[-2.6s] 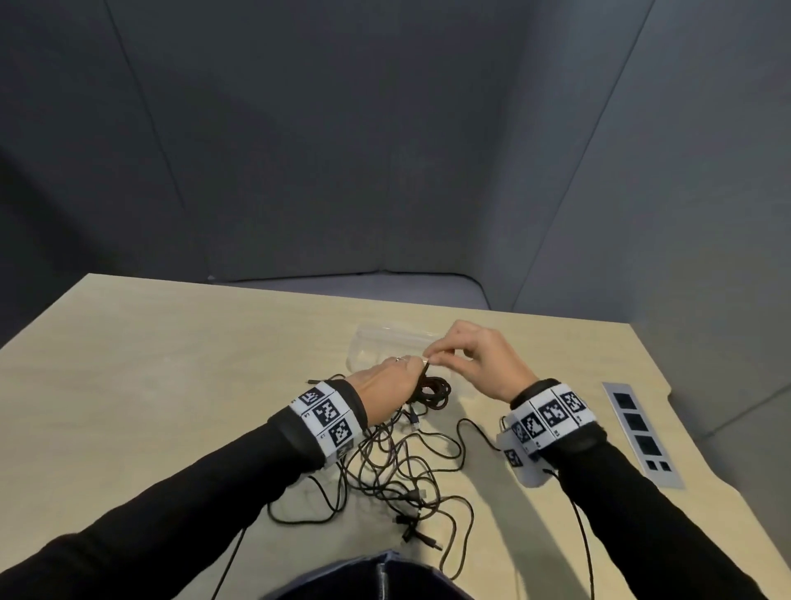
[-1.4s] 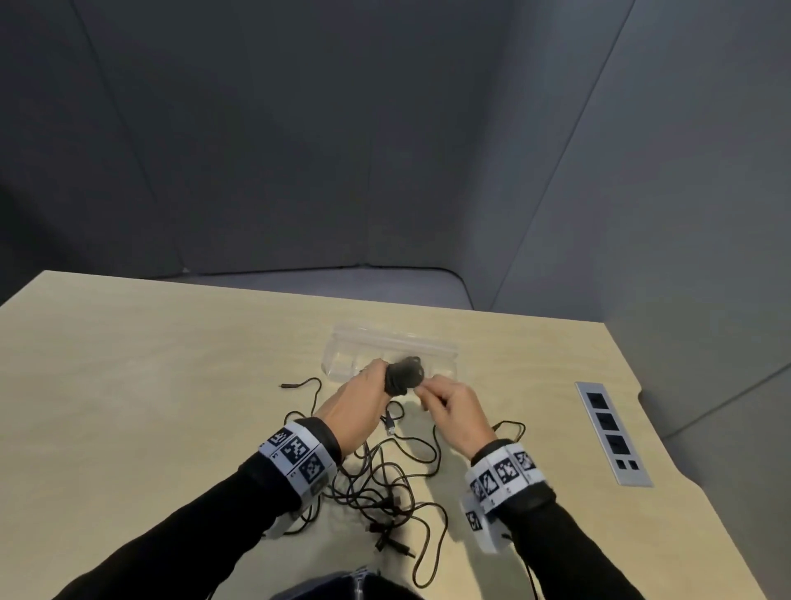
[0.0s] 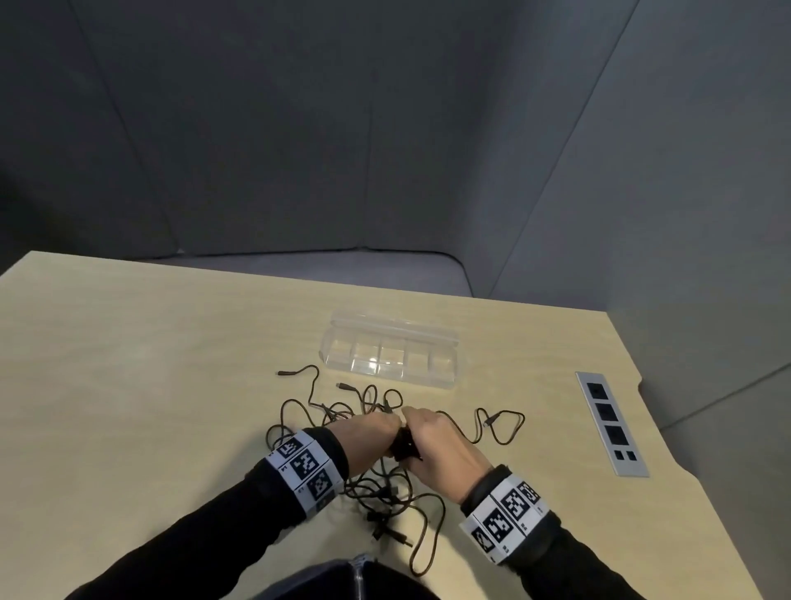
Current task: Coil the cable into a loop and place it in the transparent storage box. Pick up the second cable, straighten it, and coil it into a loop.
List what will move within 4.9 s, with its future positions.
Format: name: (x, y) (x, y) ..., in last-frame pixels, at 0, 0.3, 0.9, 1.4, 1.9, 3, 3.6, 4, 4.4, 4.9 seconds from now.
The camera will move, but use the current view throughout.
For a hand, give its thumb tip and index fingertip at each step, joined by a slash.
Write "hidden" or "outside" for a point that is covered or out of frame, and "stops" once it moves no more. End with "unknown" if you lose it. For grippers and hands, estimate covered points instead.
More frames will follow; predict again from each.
black cable (small coiled bundle): (403, 444) (396, 445) (452, 333) (444, 350) (448, 357) (450, 365) stops
long thin black cable: (463, 430) (463, 430) (463, 430) (463, 430) (463, 430) (463, 430) (463, 430) (409, 444) (415, 418) (451, 420)
tangle of black cables: (371, 476) (371, 476) (371, 476) (371, 476) (371, 476) (371, 476) (371, 476) (354, 457) (372, 471) (363, 479)
left hand: (390, 439)/(395, 433) (394, 443)/(397, 437) (306, 418)/(304, 407) (301, 418)/(302, 424) (302, 419)/(302, 423) (302, 423)/(303, 434) (316, 429)/(317, 420) (384, 483)/(383, 430) (395, 430)/(392, 421) (365, 429)/(360, 433)
right hand: (405, 449)/(398, 418) (403, 451)/(394, 436) (448, 348)/(457, 354) (453, 357)/(462, 359) (448, 372)/(462, 376) (450, 372)/(465, 357) (413, 435)/(456, 421) (409, 446)/(408, 446) (444, 380)/(430, 397) (545, 388)/(526, 405)

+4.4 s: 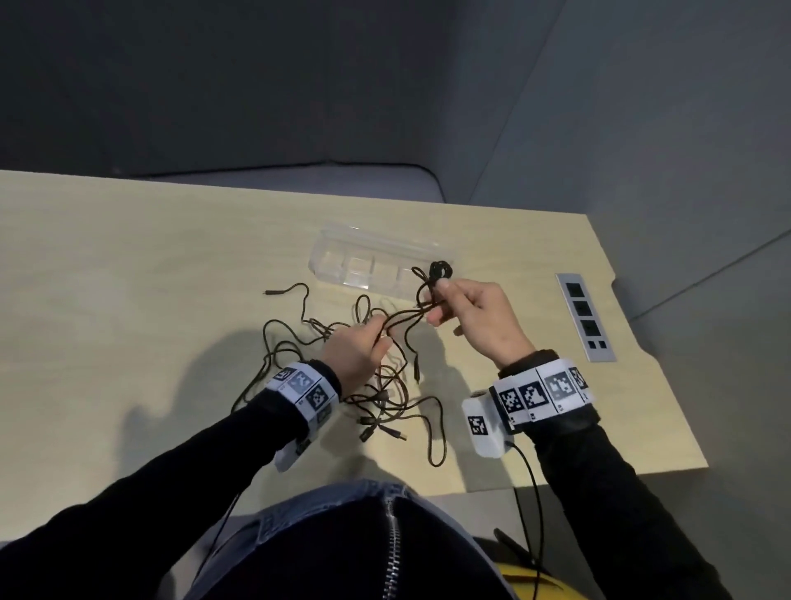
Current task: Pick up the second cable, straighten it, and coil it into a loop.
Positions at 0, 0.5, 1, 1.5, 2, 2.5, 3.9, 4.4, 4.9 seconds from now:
long thin black cable: (414, 315) (449, 316) (452, 332) (391, 293) (444, 284) (392, 294) (437, 296) (486, 296) (449, 322)
tangle of black cables: (365, 377) (355, 387) (342, 377) (364, 378) (351, 394) (359, 395) (373, 381) (367, 382) (377, 375)
left hand: (389, 335)/(385, 326) (358, 336)/(353, 341) (322, 304)/(326, 308) (380, 281)/(382, 283) (335, 333)/(332, 338) (375, 291)/(381, 285) (409, 277)/(410, 287) (377, 352)/(373, 366) (399, 312)/(409, 314)
right hand: (440, 279)/(426, 297) (540, 281)/(521, 299) (584, 307)/(576, 324) (387, 295)/(383, 316) (531, 236)/(511, 245) (387, 313)/(386, 319) (426, 287)/(428, 308) (570, 217)/(550, 254) (407, 352)/(415, 325)

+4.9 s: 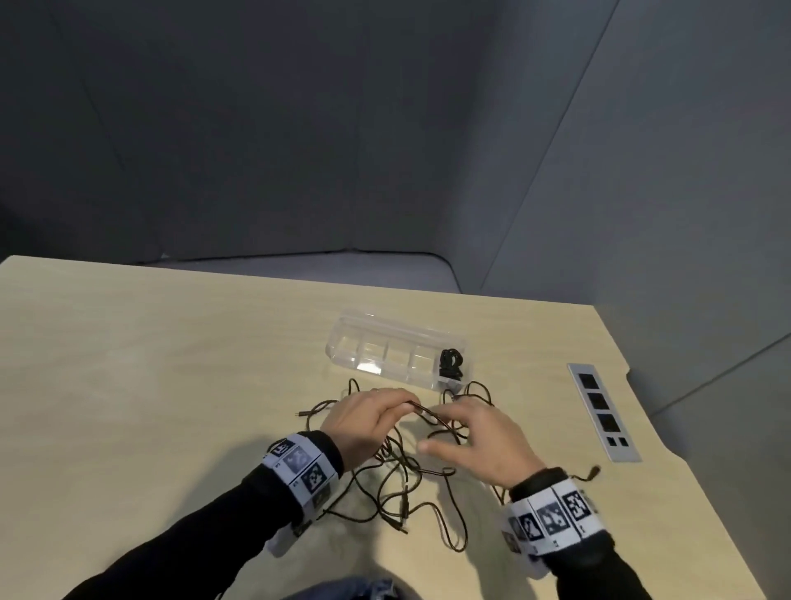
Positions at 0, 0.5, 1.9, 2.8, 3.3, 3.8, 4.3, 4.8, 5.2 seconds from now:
long thin black cable: (457, 414) (492, 432) (512, 459) (558, 457) (509, 478) (488, 480) (497, 464) (504, 471) (506, 464)
tangle of black cables: (383, 470) (363, 475) (267, 454) stops
left hand: (408, 402)/(419, 405) (367, 459)/(359, 458) (480, 503)/(475, 420) (524, 391)/(529, 405) (479, 359)/(495, 373) (449, 329)/(459, 337) (436, 312)/(446, 304) (494, 389)/(486, 374) (488, 380)/(486, 391)
right hand: (415, 445)/(424, 416) (539, 353)/(553, 399) (503, 447)/(496, 452) (552, 371)/(554, 397) (523, 363)/(523, 367) (489, 409)/(484, 409) (511, 399)/(505, 399) (511, 372)/(511, 365) (510, 362)/(513, 356)

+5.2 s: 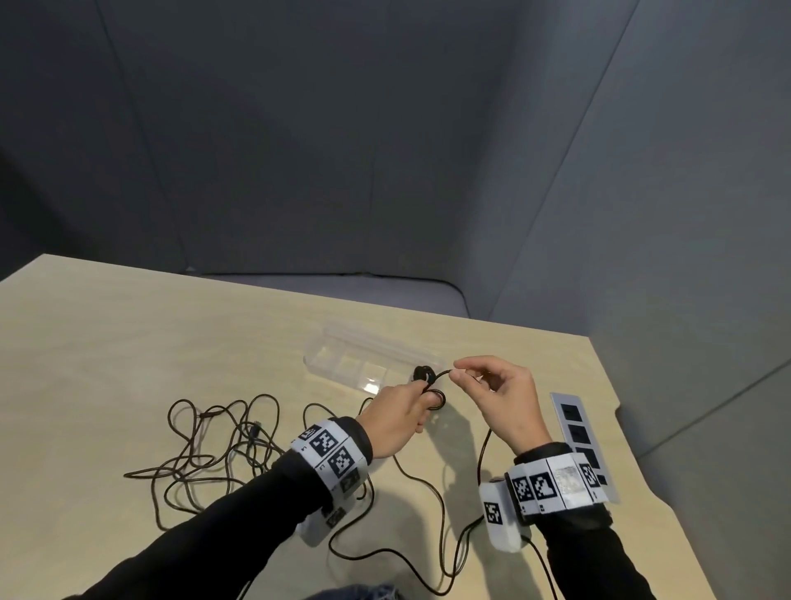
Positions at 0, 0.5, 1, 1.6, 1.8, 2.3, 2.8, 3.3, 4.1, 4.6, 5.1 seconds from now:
long thin black cable: (439, 476) (429, 466) (411, 446) (415, 458) (417, 463) (437, 458) (407, 418) (410, 448) (392, 410) (414, 414) (403, 412)
left hand: (432, 390)/(433, 403) (413, 387)/(425, 393) (409, 366)/(415, 369) (405, 358)/(403, 333) (398, 357)/(405, 336) (439, 403)/(443, 427) (377, 344)/(391, 357) (394, 366)/(408, 378) (378, 356)/(392, 370) (412, 389)/(411, 427) (410, 383)/(416, 402)
right hand: (451, 372)/(453, 366) (448, 382)/(447, 395) (427, 402)/(422, 410) (427, 423)/(420, 437) (438, 422)/(428, 431) (441, 399)/(448, 398) (439, 405)/(436, 417) (417, 413)/(413, 420) (407, 442)/(402, 458) (430, 400)/(419, 398) (430, 412)/(432, 422)

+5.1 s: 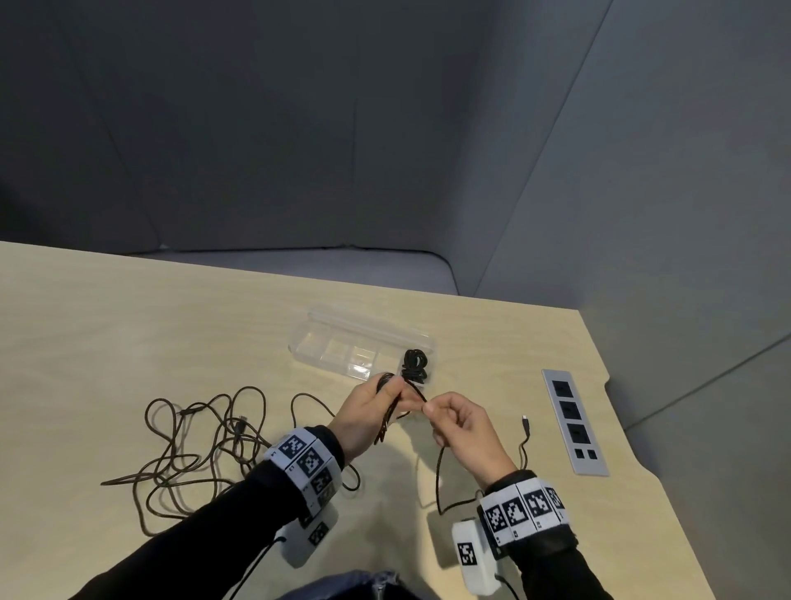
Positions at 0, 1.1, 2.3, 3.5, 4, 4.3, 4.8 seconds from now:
long thin black cable: (395, 406) (393, 406) (398, 414) (381, 395) (405, 391) (404, 374) (395, 377)
left hand: (402, 377)/(409, 396) (413, 409)/(407, 426) (421, 419)/(402, 436) (380, 353)/(385, 404) (410, 357)/(410, 373) (411, 342)/(422, 373) (377, 382)/(370, 382)
right hand: (424, 404)/(427, 415) (424, 393)/(435, 401) (429, 392)/(426, 393) (425, 369)/(406, 376) (404, 371)/(394, 383) (410, 341)/(406, 357) (428, 365)/(426, 376)

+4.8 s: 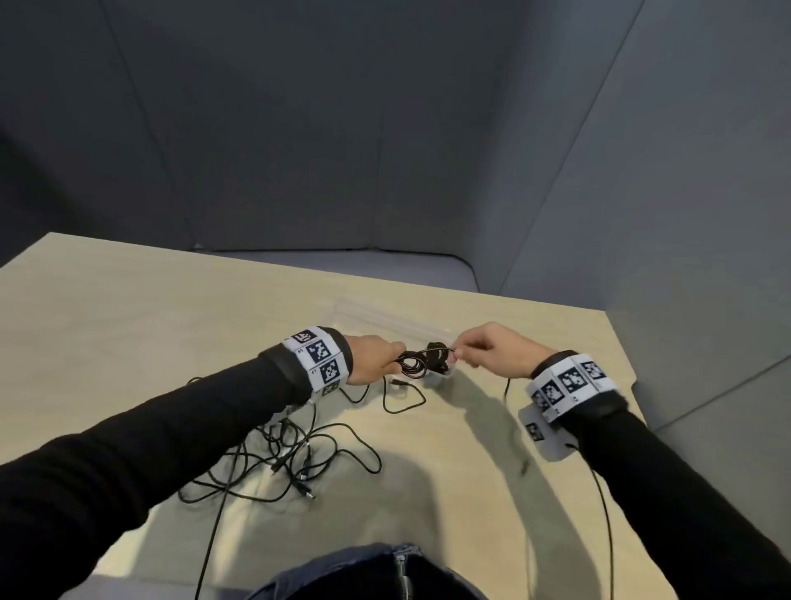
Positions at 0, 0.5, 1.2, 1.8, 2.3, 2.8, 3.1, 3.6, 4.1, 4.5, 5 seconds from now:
long thin black cable: (418, 362) (443, 320) (470, 410) (453, 382) (420, 358) (406, 404) (420, 387) (401, 394) (419, 361) (411, 407) (414, 373)
left hand: (401, 367)/(393, 367) (431, 326)/(427, 325) (458, 408)/(455, 399) (441, 389)/(435, 389) (406, 363)/(396, 360) (394, 400)/(388, 399) (409, 388)/(404, 385) (381, 395)/(381, 387) (413, 374)/(405, 373) (399, 410)/(396, 406) (402, 379)/(397, 379)
right hand: (450, 352)/(449, 362) (426, 343)/(413, 355) (483, 395)/(470, 387) (490, 397)/(502, 363) (411, 389)/(396, 384) (391, 373)/(387, 376) (430, 366)/(414, 369) (413, 403)/(407, 412) (423, 374)/(419, 391) (410, 392)/(407, 395) (414, 394)/(403, 399)

